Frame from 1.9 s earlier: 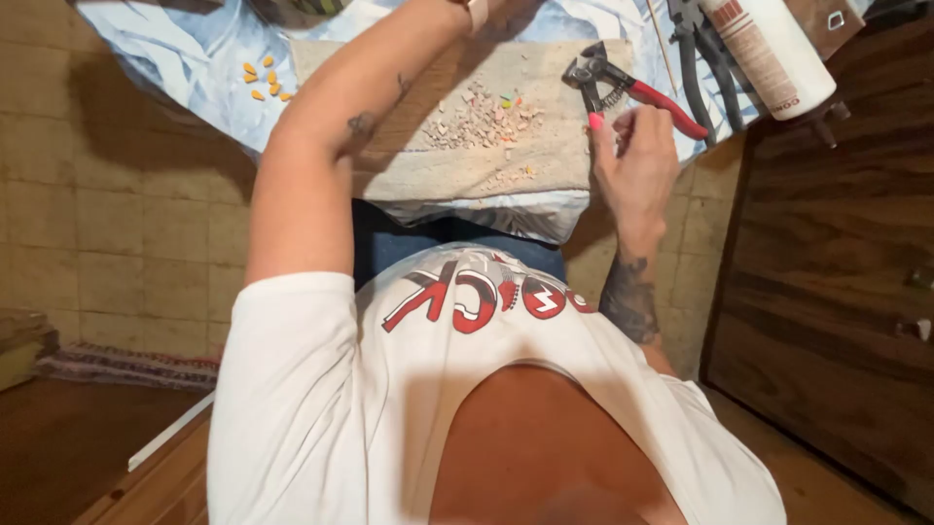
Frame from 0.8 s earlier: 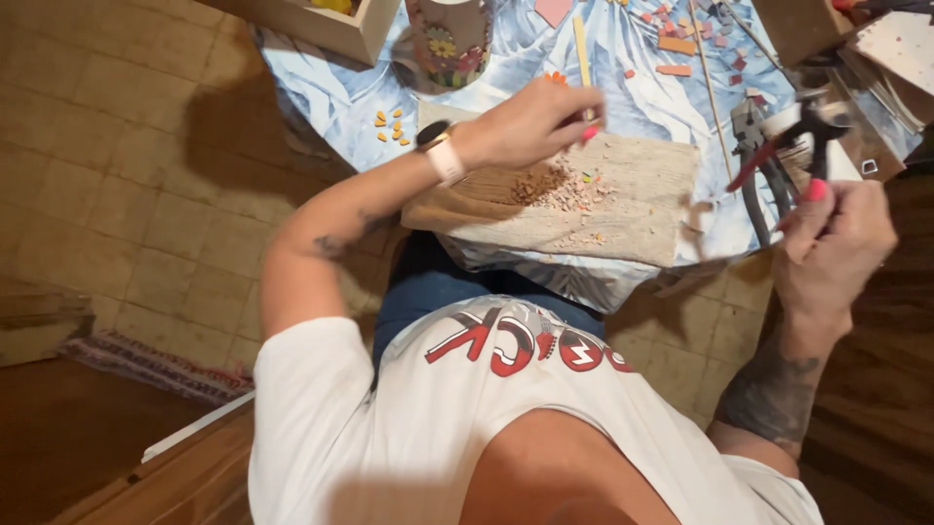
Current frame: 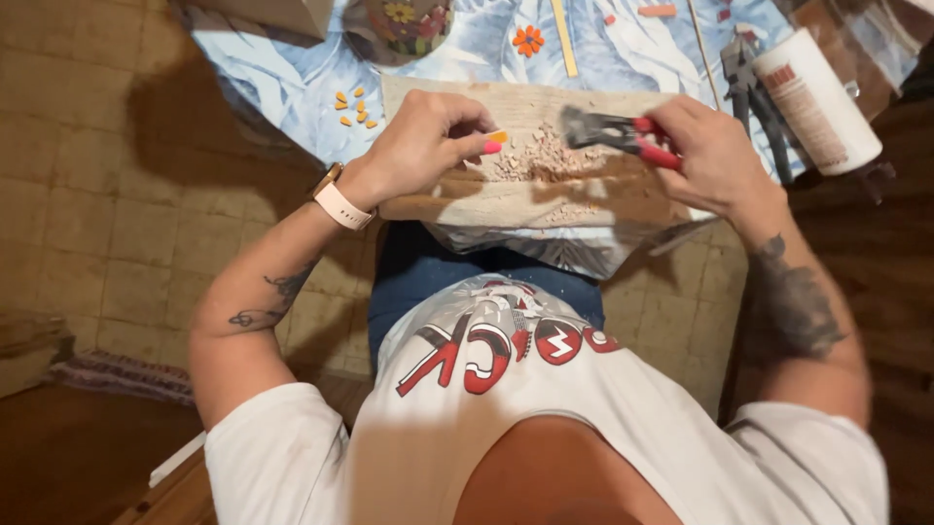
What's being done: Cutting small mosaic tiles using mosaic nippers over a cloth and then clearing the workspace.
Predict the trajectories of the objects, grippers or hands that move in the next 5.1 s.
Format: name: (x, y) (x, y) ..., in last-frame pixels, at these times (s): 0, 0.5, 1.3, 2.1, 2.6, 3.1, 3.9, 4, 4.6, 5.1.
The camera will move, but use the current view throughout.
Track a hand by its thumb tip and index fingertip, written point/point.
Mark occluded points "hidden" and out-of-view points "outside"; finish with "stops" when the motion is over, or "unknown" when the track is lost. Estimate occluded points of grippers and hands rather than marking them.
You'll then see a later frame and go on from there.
red-handled mosaic nippers: (616, 134) (561, 148) (557, 142) (550, 141) (545, 141) (548, 128) (599, 128) (634, 126) (625, 144) (606, 144)
yellow tile strip with pale back: (496, 137) (502, 157) (499, 144) (492, 151) (489, 148) (487, 131) (487, 127) (483, 126) (459, 125) (459, 125)
small yellow tile piece: hidden hidden hidden hidden hidden hidden hidden hidden (640, 111) (560, 154)
left hand: (497, 140)/(491, 146) (502, 156)/(489, 162) (499, 147)/(493, 148) (494, 155)/(478, 134) (494, 153)/(476, 137) (475, 128)/(494, 110) (490, 137)/(505, 121) (457, 142)/(480, 122) (521, 129)/(528, 84) (556, 145)/(563, 111)
right hand: (657, 153)/(653, 131) (612, 162)/(604, 126) (601, 155)/(607, 139) (584, 164)/(581, 131) (579, 160)/(590, 145) (579, 151)/(595, 143) (601, 165)/(613, 165) (608, 183)/(611, 176) (569, 185)/(581, 174) (560, 155)/(581, 146)

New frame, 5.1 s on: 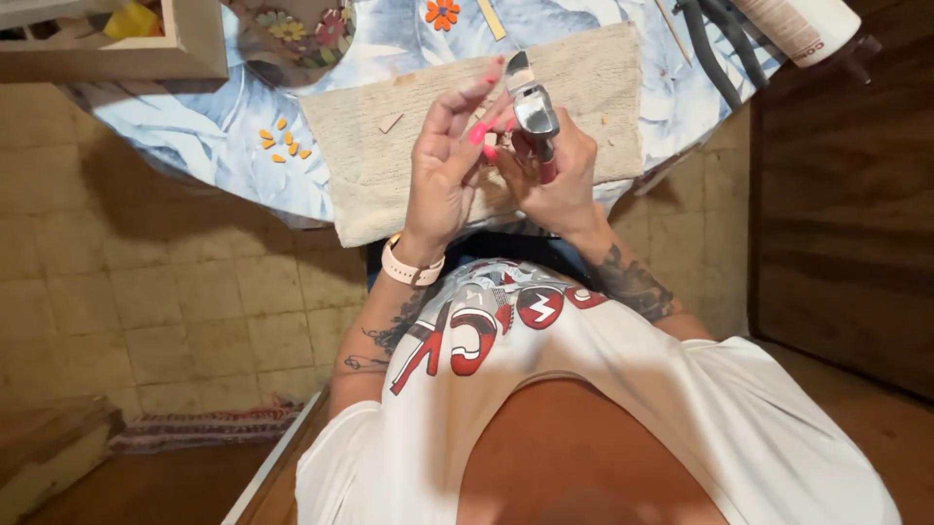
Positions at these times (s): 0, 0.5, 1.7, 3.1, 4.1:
red-handled mosaic nippers: (534, 117) (593, 58) (533, 98) (540, 120) (531, 144)
small yellow tile piece: (490, 139) (506, 128) (488, 137) (465, 140) (482, 140)
left hand: (483, 130)/(480, 90) (494, 152)/(489, 105) (487, 137)/(489, 120) (455, 129)/(452, 156) (477, 132)/(474, 152)
right hand: (489, 142)/(509, 125) (511, 117)/(529, 111) (490, 146)/(513, 118) (571, 151)/(564, 140) (575, 167)/(574, 145)

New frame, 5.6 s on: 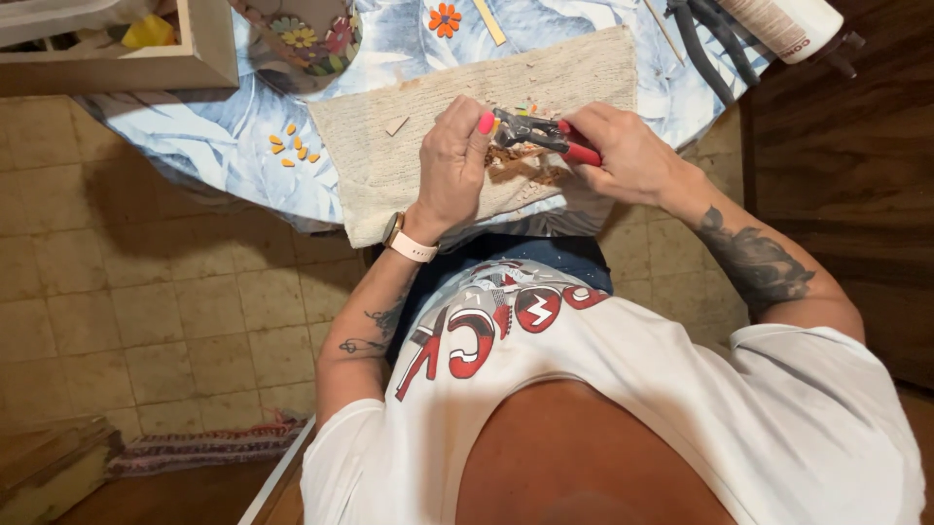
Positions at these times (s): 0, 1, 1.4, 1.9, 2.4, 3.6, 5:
red-handled mosaic nippers: (540, 134) (544, 140) (543, 146) (544, 144) (543, 153) stops
small yellow tile piece: (495, 127) (496, 133) (494, 143) (493, 138) (492, 146) (498, 157) (490, 153)
left hand: (484, 118)/(482, 144) (485, 123)/(483, 150) (486, 132)/(478, 153) (484, 137)/(483, 153) (484, 147)/(489, 159) (490, 143)/(481, 161) (477, 158)/(497, 147)
right hand: (579, 162)/(575, 143) (581, 167)/(574, 143) (577, 168)/(562, 130) (583, 173)/(570, 147) (579, 188)/(563, 148) (595, 182)/(569, 149) (576, 181)/(553, 153)

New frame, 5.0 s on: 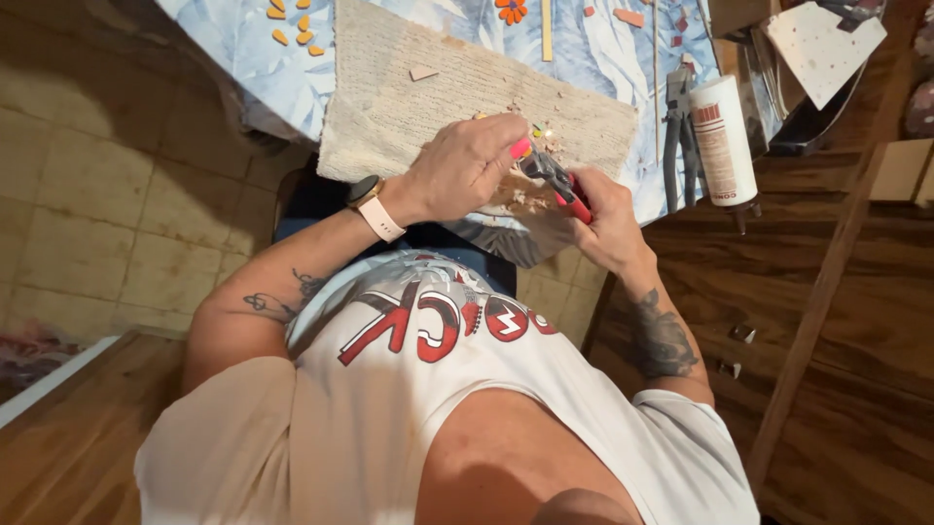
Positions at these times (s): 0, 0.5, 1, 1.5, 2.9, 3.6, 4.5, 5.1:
left hand: (516, 150)/(533, 150) (518, 154)/(528, 155) (515, 163)/(497, 160) (525, 152)/(516, 158) (521, 147)/(526, 155) stops

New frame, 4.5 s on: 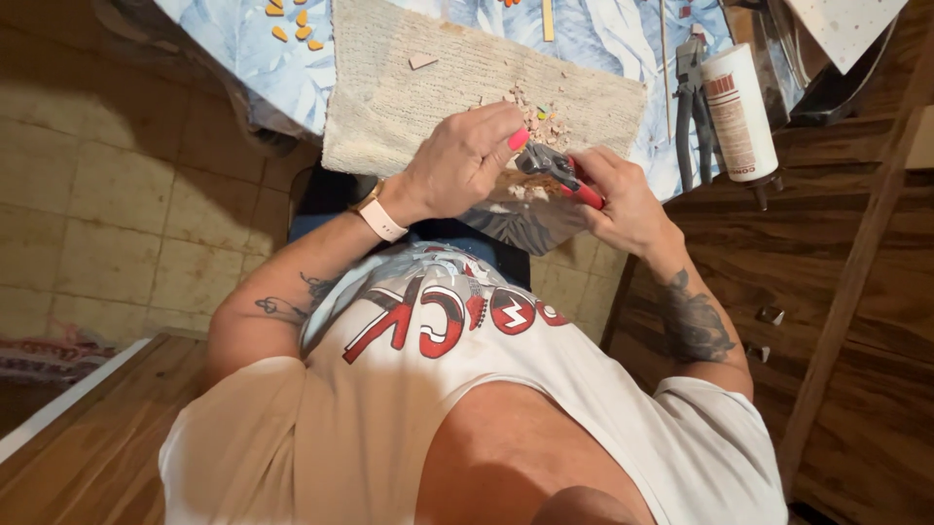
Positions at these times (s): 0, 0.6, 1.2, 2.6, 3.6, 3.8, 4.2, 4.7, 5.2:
red-handled mosaic nippers: (558, 171) (558, 170) (558, 165) (540, 170) (540, 170) (542, 172) (546, 172) (543, 175) (539, 181)
left hand: (518, 136)/(525, 145) (514, 142)/(524, 146) (517, 140)/(514, 152) (522, 144)/(504, 166) stops
right hand: (577, 204)/(566, 166) (581, 205)/(568, 167) (577, 205)/(568, 164) (570, 210)/(566, 169) (569, 210)/(565, 165) (578, 212)/(570, 182) (579, 208)/(587, 199) (562, 217)/(559, 169) (553, 222)/(557, 176)

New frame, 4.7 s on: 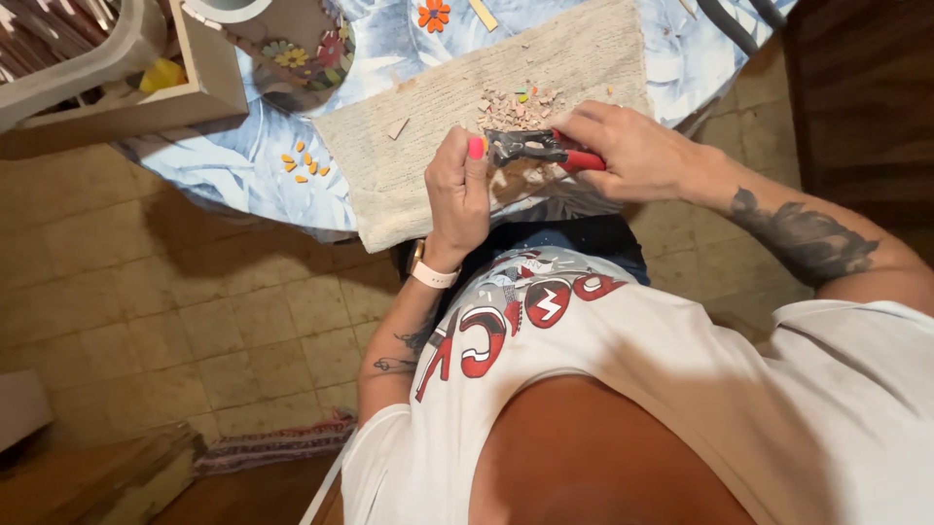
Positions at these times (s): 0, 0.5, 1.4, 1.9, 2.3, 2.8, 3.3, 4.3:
red-handled mosaic nippers: (539, 149) (541, 155) (551, 162) (545, 164) (543, 168) (542, 184) (545, 190) (524, 92)
left hand: (476, 146)/(481, 171) (482, 146)/(488, 167) (486, 161)/(495, 179) (478, 169)/(488, 188) (475, 177)/(489, 188) (487, 170)/(494, 185) (499, 170)/(504, 190) (269, 194)/(255, 216)
right hand: (581, 175)/(552, 133) (578, 184)/(555, 140) (597, 184)/(586, 157) (575, 194)/(558, 158) (576, 203)/(557, 153) (568, 213)/(560, 186) (572, 215)/(571, 200) (516, 148)/(502, 146)

